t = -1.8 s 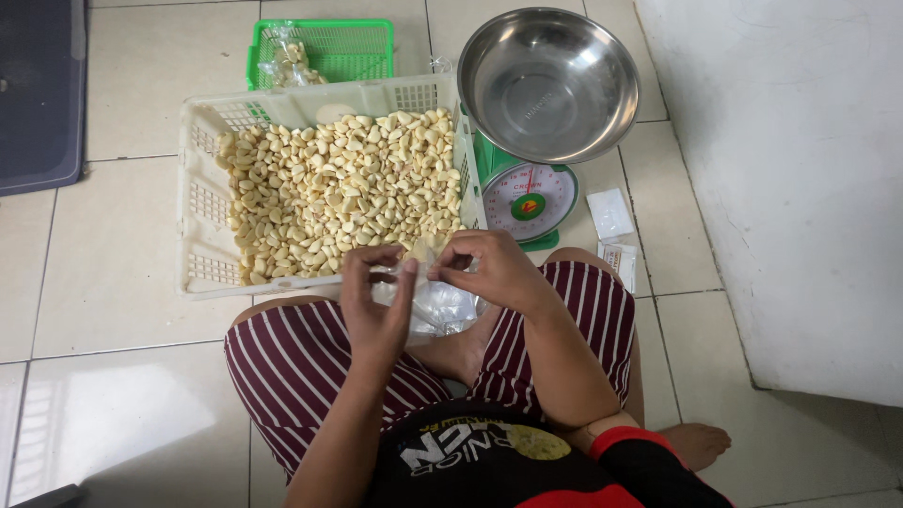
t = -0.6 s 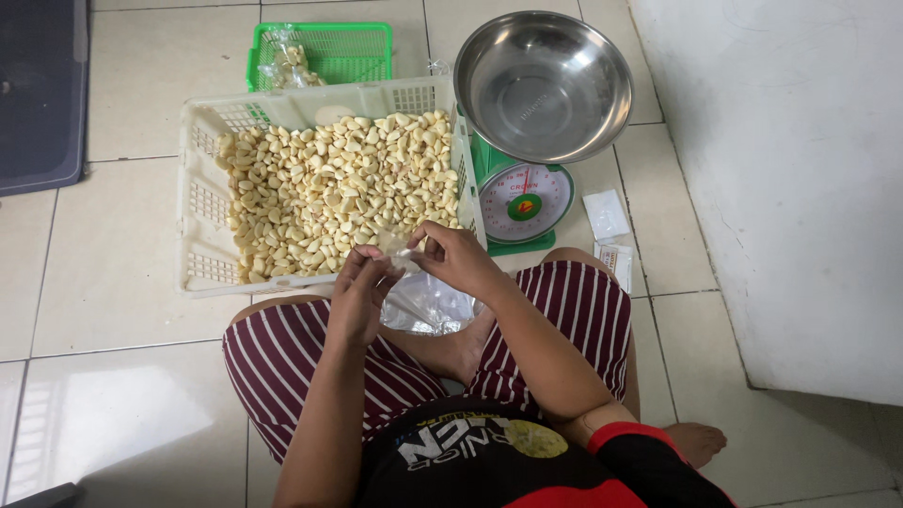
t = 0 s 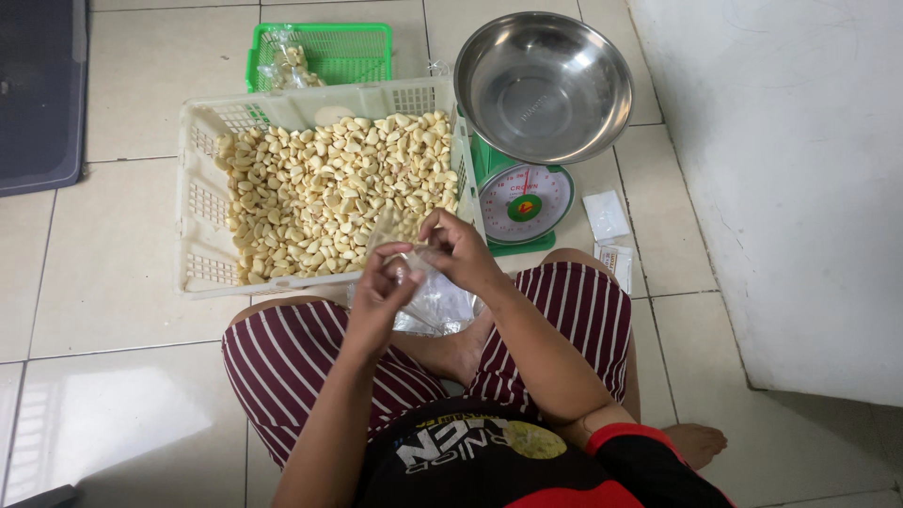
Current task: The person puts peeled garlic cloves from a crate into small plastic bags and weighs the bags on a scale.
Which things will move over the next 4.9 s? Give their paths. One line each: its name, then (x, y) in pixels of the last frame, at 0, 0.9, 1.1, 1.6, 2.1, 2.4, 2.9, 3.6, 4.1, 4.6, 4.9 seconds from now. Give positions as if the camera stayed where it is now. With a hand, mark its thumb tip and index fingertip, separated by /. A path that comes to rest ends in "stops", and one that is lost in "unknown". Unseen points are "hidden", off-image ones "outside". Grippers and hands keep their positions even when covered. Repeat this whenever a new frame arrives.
small clear plastic bag: (399, 247) (410, 219) (402, 208) (406, 234) (395, 233) (415, 242) (417, 241) (407, 256) (417, 241) (415, 233) (402, 235)
left hand: (417, 278)/(409, 251) (381, 246)/(350, 224) (408, 265)/(382, 233) (411, 244)/(361, 218) (378, 241)/(346, 223) (398, 267)/(389, 245) (417, 258)/(398, 235) (411, 264)/(421, 248) (408, 248)/(381, 220) (416, 238)/(395, 226) (401, 243)/(397, 241)
right hand: (414, 262)/(421, 245) (406, 279)/(419, 202) (425, 251)/(442, 192) (412, 265)/(417, 220) (412, 273)/(408, 270) (437, 239)/(429, 235) (429, 237)/(421, 242) (426, 261)/(416, 266) (424, 251)/(417, 234) (428, 245)/(425, 236) (405, 251)/(406, 243)

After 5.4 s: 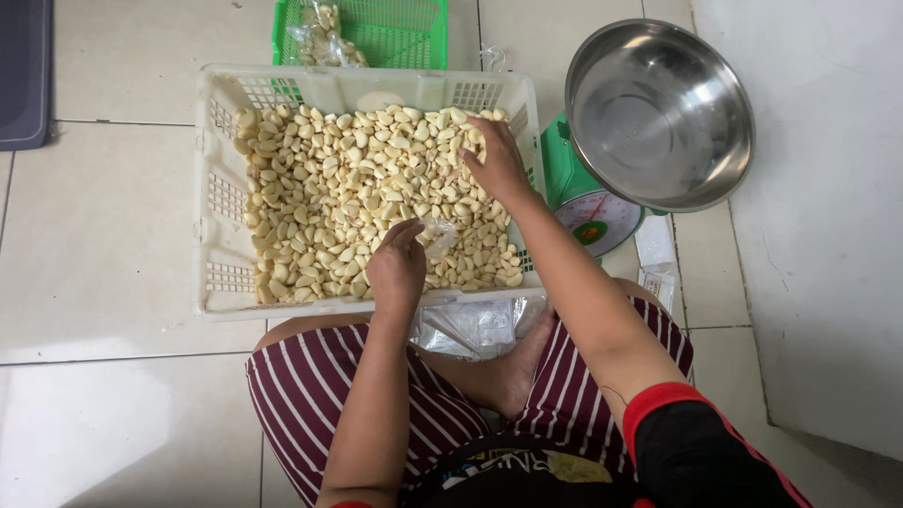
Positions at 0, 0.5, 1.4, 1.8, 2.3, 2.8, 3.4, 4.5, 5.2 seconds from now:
small clear plastic bag: (437, 238) (441, 244) (443, 242) (439, 244) (437, 247) (439, 248) (439, 231) (441, 239) (430, 218)
handful of peeled garlic cloves: hidden (451, 196) (473, 225) (483, 239) (463, 245) (447, 244) hidden hidden hidden
left hand: (416, 253)/(428, 241) (431, 253)/(433, 243) (433, 248)/(432, 241) (428, 262)/(428, 243) (440, 272)/(436, 246) (442, 276)/(436, 246) (431, 246)/(422, 222) (439, 247)/(438, 219) (410, 210)/(405, 191)
right hand: (454, 154)/(458, 120) (441, 207)/(445, 177) (454, 243)/(470, 223) (468, 253)/(467, 246) (466, 243)/(447, 232) (468, 254)/(443, 226) (455, 287)/(465, 245) (456, 228)/(441, 231) (449, 270)/(447, 240)

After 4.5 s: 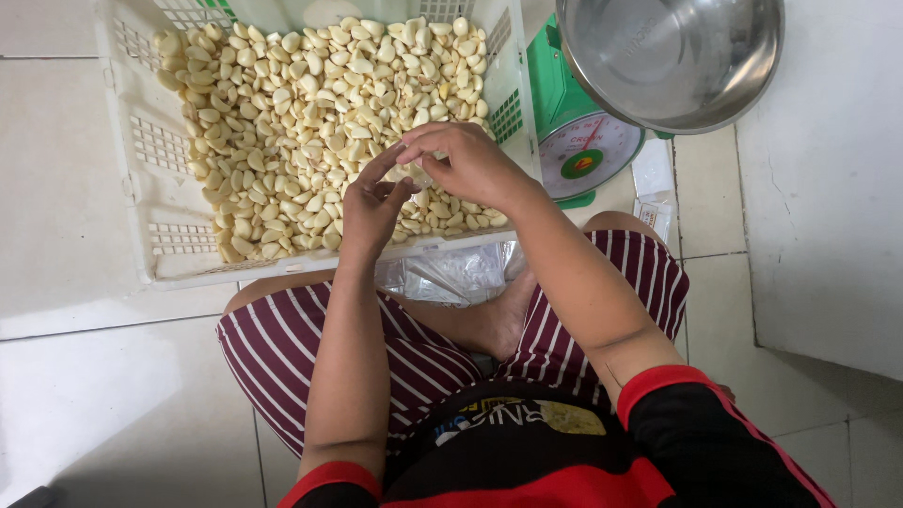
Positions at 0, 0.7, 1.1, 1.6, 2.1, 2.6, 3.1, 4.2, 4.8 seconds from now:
small clear plastic bag: (412, 176) (395, 152) (399, 154) (416, 166) (414, 169) (411, 173) (393, 160) (424, 171) (422, 159)
handful of peeled garlic cloves: hidden (435, 177) (474, 162) (428, 126) (432, 129) hidden hidden hidden hidden
left hand: (410, 186)/(406, 153) (370, 144)/(363, 122) (384, 155)/(376, 129) (405, 159)/(404, 129) (402, 157)/(398, 127) (403, 156)/(394, 128) (374, 138)/(369, 118) (416, 151)/(409, 119) (395, 149)/(389, 121)
right hand: (427, 163)/(410, 167) (425, 211)/(421, 177) (455, 188)/(452, 174) (401, 146)/(404, 145) (413, 158)/(408, 154) (407, 137)/(391, 125) (446, 235)/(450, 206) (420, 148)/(402, 141) (469, 122)/(431, 118)

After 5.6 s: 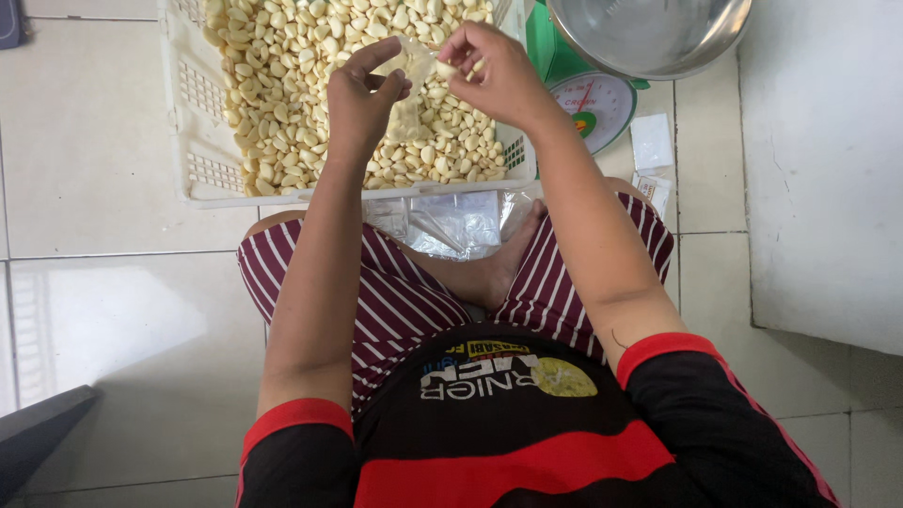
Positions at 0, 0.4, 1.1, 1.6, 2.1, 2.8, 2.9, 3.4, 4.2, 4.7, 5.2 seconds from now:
small clear plastic bag: (409, 92) (406, 105) (408, 101) (411, 108) (417, 131) (417, 136) (419, 138) (415, 119) (404, 121) (404, 121) (420, 111)
peeled garlic clove: (446, 69) (411, 64) hidden hidden hidden hidden hidden hidden hidden hidden hidden
left hand: (406, 67)/(402, 39) (411, 72)/(406, 42) (396, 86)/(387, 77) (396, 82)/(397, 74) (411, 89)/(418, 96) (409, 115)/(413, 101) (408, 98)/(417, 100) (408, 89)/(405, 77) (396, 85)/(396, 82) (394, 76)/(399, 64) (422, 99)/(406, 68)
right hand: (453, 92)/(446, 77) (405, 73)/(394, 60) (429, 108)/(427, 90) (430, 180)/(436, 160) (419, 121)/(420, 121) (489, 147)/(477, 144) (495, 168)/(488, 165) (480, 177)/(468, 160) (438, 152)/(435, 147) (414, 96)/(396, 95) (441, 72)/(427, 97)

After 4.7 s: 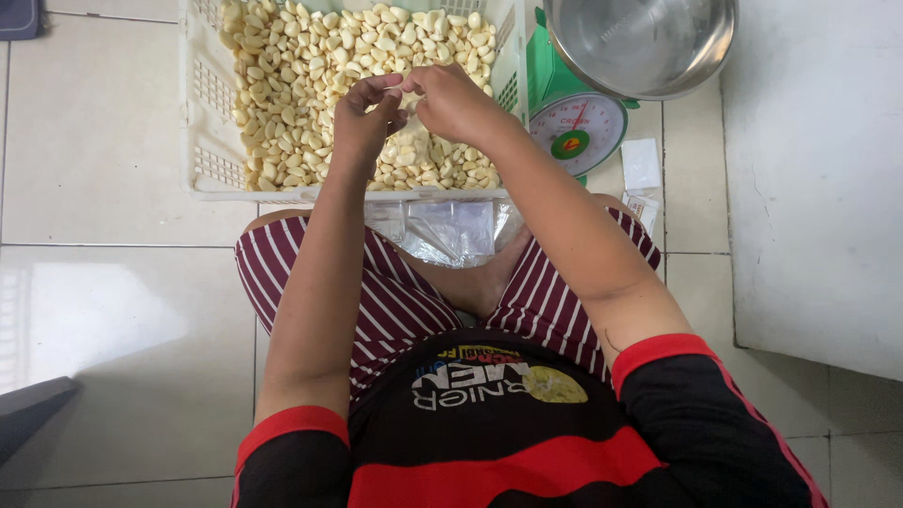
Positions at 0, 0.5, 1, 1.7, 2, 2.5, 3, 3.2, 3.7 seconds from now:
small clear plastic bag: (409, 130) (425, 120) (436, 104) (527, 51) (552, 44) (587, 34) (621, 24) stops
left hand: (404, 86)/(408, 76) (429, 109)/(415, 79) (412, 72)/(423, 78) outside/(548, 15) unknown
right hand: (420, 106)/(403, 104) (448, 84)/(433, 107) (455, 99)/(446, 59) unknown

